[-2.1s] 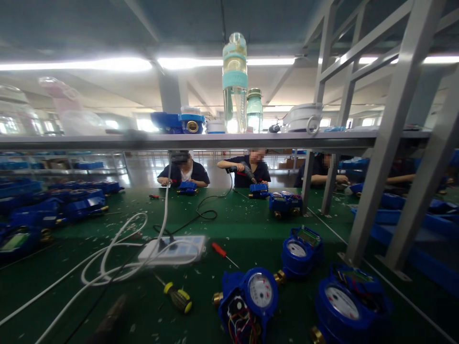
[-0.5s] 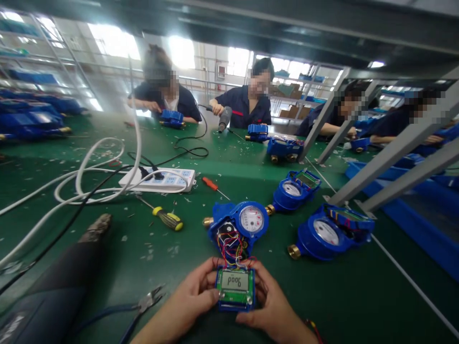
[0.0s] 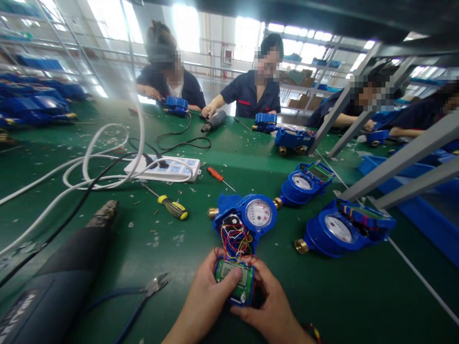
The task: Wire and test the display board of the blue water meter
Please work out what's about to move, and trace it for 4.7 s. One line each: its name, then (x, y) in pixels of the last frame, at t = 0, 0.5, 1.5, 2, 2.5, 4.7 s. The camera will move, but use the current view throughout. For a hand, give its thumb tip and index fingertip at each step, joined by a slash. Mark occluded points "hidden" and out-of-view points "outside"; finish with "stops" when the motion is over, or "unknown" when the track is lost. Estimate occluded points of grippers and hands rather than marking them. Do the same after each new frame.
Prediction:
LCD display board in blue housing: (235, 281) (234, 281) (238, 284) (240, 289) (238, 290) (233, 277)
left hand: (240, 267)/(234, 257) (233, 264)/(231, 256) (226, 253)/(224, 268) (224, 251)/(220, 270) (226, 262)/(225, 272) (244, 277)/(229, 251)
right hand: (232, 314)/(241, 262) (231, 312)/(239, 263) (243, 319)/(242, 264) (246, 316)/(239, 270) (243, 321)/(241, 274) (229, 320)/(237, 260)

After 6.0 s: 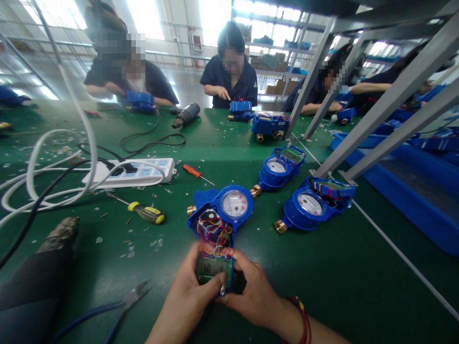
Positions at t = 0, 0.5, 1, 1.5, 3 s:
left hand: (227, 268)/(217, 245) (208, 261)/(210, 248) (203, 264)/(206, 246) (207, 266)/(205, 254) (205, 254)/(209, 257)
right hand: (214, 302)/(218, 254) (214, 307)/(220, 253) (218, 303)/(225, 247) (218, 303)/(224, 249) (222, 304)/(233, 246)

